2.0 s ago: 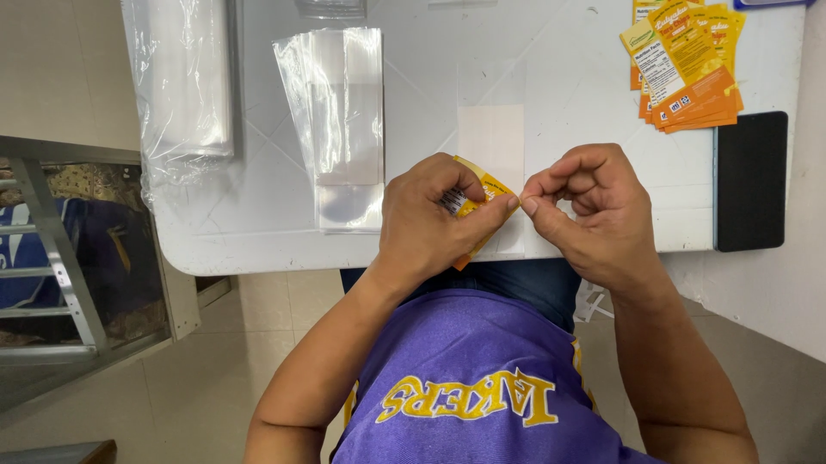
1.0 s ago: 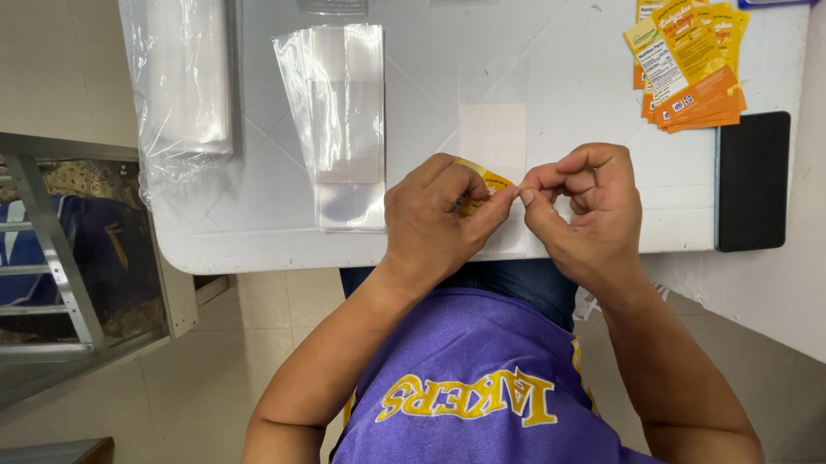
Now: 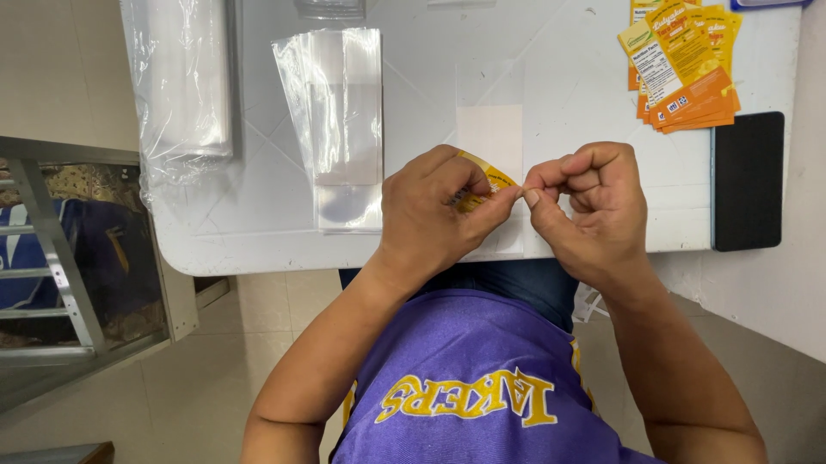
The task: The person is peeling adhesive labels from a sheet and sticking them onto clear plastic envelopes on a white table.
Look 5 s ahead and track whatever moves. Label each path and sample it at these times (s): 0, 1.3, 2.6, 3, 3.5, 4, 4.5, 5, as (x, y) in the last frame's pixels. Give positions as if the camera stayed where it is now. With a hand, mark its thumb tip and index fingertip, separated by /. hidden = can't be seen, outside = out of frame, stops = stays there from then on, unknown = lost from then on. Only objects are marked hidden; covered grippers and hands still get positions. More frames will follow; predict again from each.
yellow-orange chips label: (480, 188) (497, 150) (500, 209) (513, 182) (492, 157) (491, 159) (490, 154) (491, 153)
left hand: (518, 188)/(480, 196) (516, 183)/(516, 195) (482, 188)/(490, 191) (502, 192)/(477, 162) (469, 152)/(448, 115) (477, 180)/(467, 117) (486, 171)/(477, 148) (484, 166)/(481, 145)
right hand: (532, 194)/(565, 173) (530, 186)/(576, 183) (519, 184)/(505, 188) (499, 210)/(490, 215) (508, 173)/(509, 176) (509, 174)/(535, 166) (512, 168)/(531, 171) (514, 168)/(533, 172)

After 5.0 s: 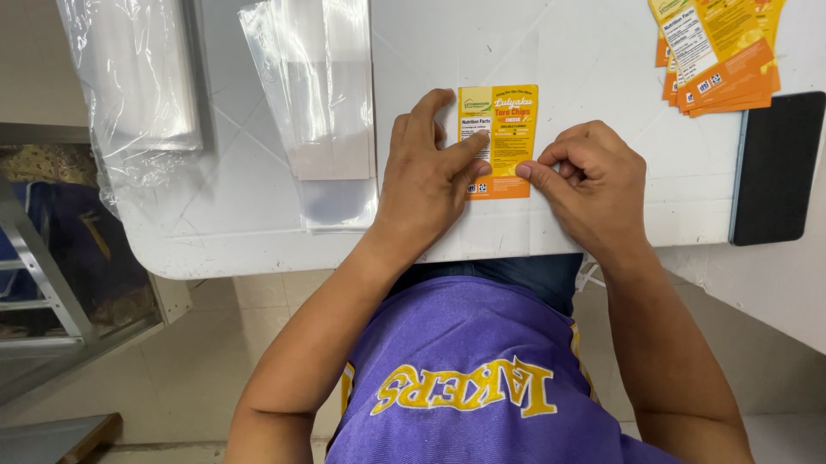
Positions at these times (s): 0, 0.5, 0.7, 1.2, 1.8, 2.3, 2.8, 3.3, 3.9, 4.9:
yellow-orange chips label: (497, 142) (497, 143) (496, 144) (496, 143) (497, 144) (496, 146) (516, 138) (509, 131) (506, 134) outside
clear plastic envelope: (497, 142) (497, 142) (497, 142) (497, 142) (497, 142) (497, 142) (515, 133) (509, 132) (508, 139) outside
left hand: (488, 158)/(486, 133) (491, 161)/(486, 126) (490, 162)/(486, 127) (488, 160)/(485, 126) (487, 159)/(485, 127) (486, 159)/(484, 128) (488, 143)/(458, 72) (485, 174)/(468, 118) (580, 345)/(599, 336) outside
right hand: (522, 160)/(543, 164) (521, 163)/(542, 165) (521, 163)/(541, 163) (522, 161)/(541, 166) (522, 147)/(546, 147) (525, 83)/(531, 82) (519, 104)/(502, 94) (517, 104)/(504, 91) (477, 183)/(513, 91) (628, 105)/(629, 82)

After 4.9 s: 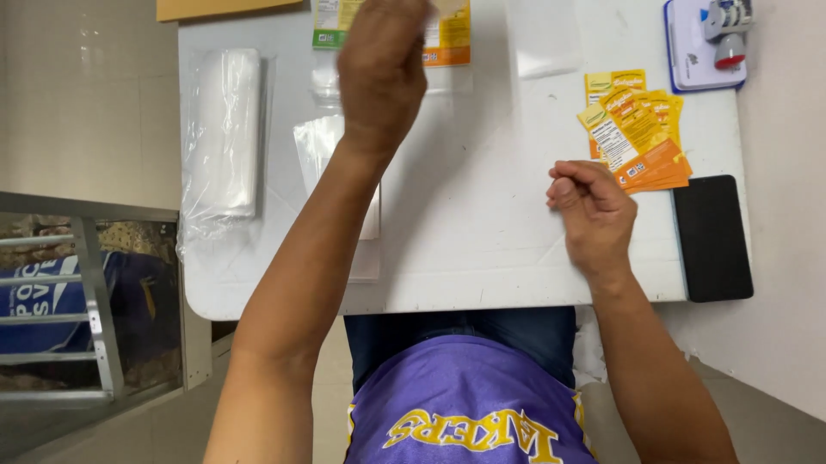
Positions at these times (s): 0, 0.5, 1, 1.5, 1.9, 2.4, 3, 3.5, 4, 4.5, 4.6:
yellow-orange chips label: (441, 10) (435, 52) (435, 52) (435, 52) hidden hidden hidden hidden hidden hidden hidden
yellow-orange chips label: (631, 138) (630, 136) (643, 142) (664, 139) (567, 199) (479, 247) (452, 253) (456, 247) stops
clear plastic envelope: (441, 26) (439, 80) stops
clear plastic envelope: hidden (354, 187) (353, 230) (459, 211) (465, 213) (454, 210) stops
left hand: (406, 28)/(432, 2) (396, 219)/(389, 181) (355, 318)/(358, 273) (466, 288)/(466, 264) (490, 297)/(475, 270) (464, 248)/(454, 246) (477, 246)/(457, 252) (479, 248)/(459, 255) stops
right hand: (559, 181)/(558, 166) (614, 161)/(659, 143) (627, 156)/(659, 121) (663, 154)/(679, 143) (565, 214)/(582, 199) (491, 258)/(499, 237) (500, 253)/(514, 236) (498, 252)/(517, 241) (497, 248)/(518, 245) (500, 249)/(526, 240) (501, 249)/(529, 238)

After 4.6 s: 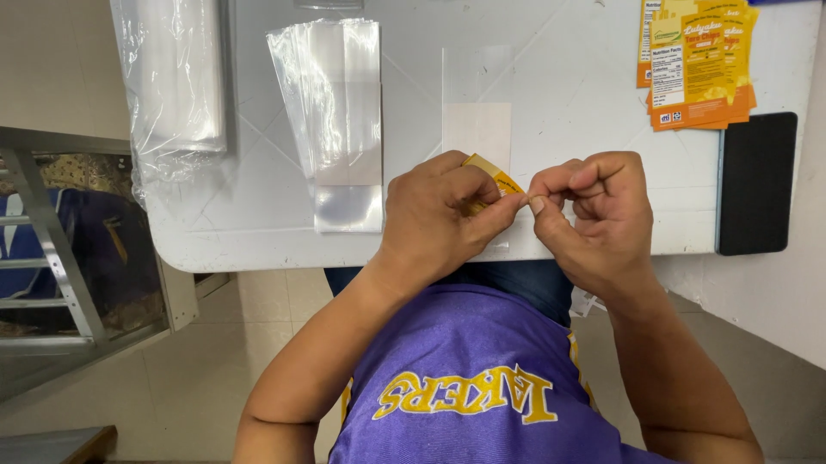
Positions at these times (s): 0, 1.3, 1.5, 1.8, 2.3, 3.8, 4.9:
yellow-orange chips label: (485, 189) (490, 194) (494, 172) (496, 184) (479, 148) stops
left hand: (519, 195)/(490, 204) (471, 169)/(476, 173) (492, 174)/(493, 157) (487, 162)/(479, 150) (449, 161)/(450, 107) (467, 175)/(464, 156) (466, 172)/(466, 138)
right hand: (536, 198)/(575, 186) (499, 207)/(487, 187) (499, 208)/(484, 189) (502, 180)/(496, 187) (487, 168)/(521, 176) (499, 169)/(518, 171) (497, 171)/(516, 175)

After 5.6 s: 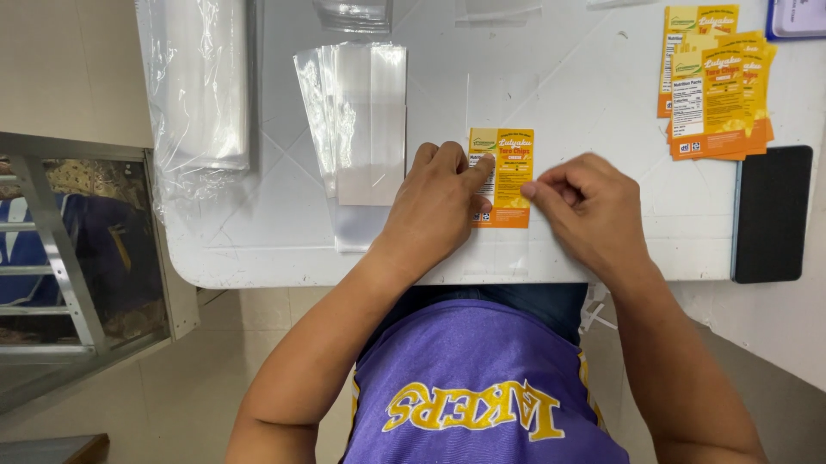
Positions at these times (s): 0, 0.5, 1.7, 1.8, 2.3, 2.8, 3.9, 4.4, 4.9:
yellow-orange chips label: (499, 178) (498, 181) (500, 185) (499, 187) (499, 176) hidden outside stops
yellow-orange chips label: (706, 104) (706, 104) (706, 104) (706, 104) (706, 104) (706, 104) hidden hidden (748, 118)
clear plastic envelope: (499, 175) (499, 175) (500, 181) (499, 182) (500, 175) hidden (478, 5) stops
clear plastic envelope: hidden hidden hidden hidden hidden hidden (361, 176) (502, 178) (496, 173)
white label backing paper: hidden hidden (505, 322) (543, 335) (604, 356) hidden hidden hidden hidden
left hand: (486, 196)/(489, 164) (483, 202)/(490, 161) (477, 317)/(481, 309) (514, 321)/(522, 313) (522, 294)/(523, 224) outside (356, 273)/(356, 250) (506, 275)/(500, 245) (516, 277)/(498, 240)
right hand: (523, 184)/(543, 180) (518, 136)/(523, 133) (467, 225)/(511, 149) (470, 226)/(510, 149) (552, 170)/(548, 150) (687, 201)/(690, 188) unknown

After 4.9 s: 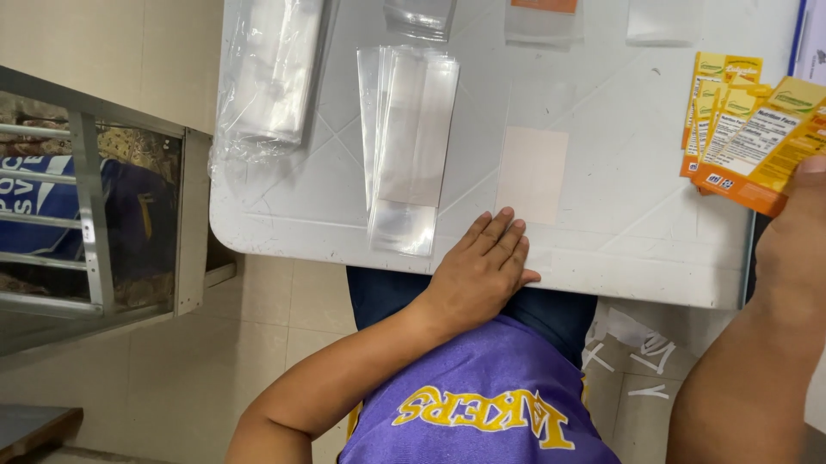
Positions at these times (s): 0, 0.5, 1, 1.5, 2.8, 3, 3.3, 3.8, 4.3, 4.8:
yellow-orange chips label: (772, 148) (691, 189) (642, 202) (619, 210) (586, 215) (573, 218) (546, 229) (522, 245) (523, 242) (526, 232)
left hand: (540, 275)/(527, 240) (541, 278)/(519, 241) (540, 273)/(516, 245) (539, 254)/(527, 233) (539, 256)/(528, 234) (543, 229)/(529, 210) (530, 218)/(538, 214) (555, 226)/(531, 225) (560, 233)/(535, 230) (561, 232)/(535, 229)
right hand: (811, 155)/(804, 132) (719, 187)/(737, 187) (669, 202)/(686, 197) (642, 211)/(655, 204) (611, 216)/(617, 207) (600, 217)/(603, 207) (580, 227)/(587, 208) (570, 234)/(582, 214) (570, 238)/(589, 219) (571, 236)/(589, 224)

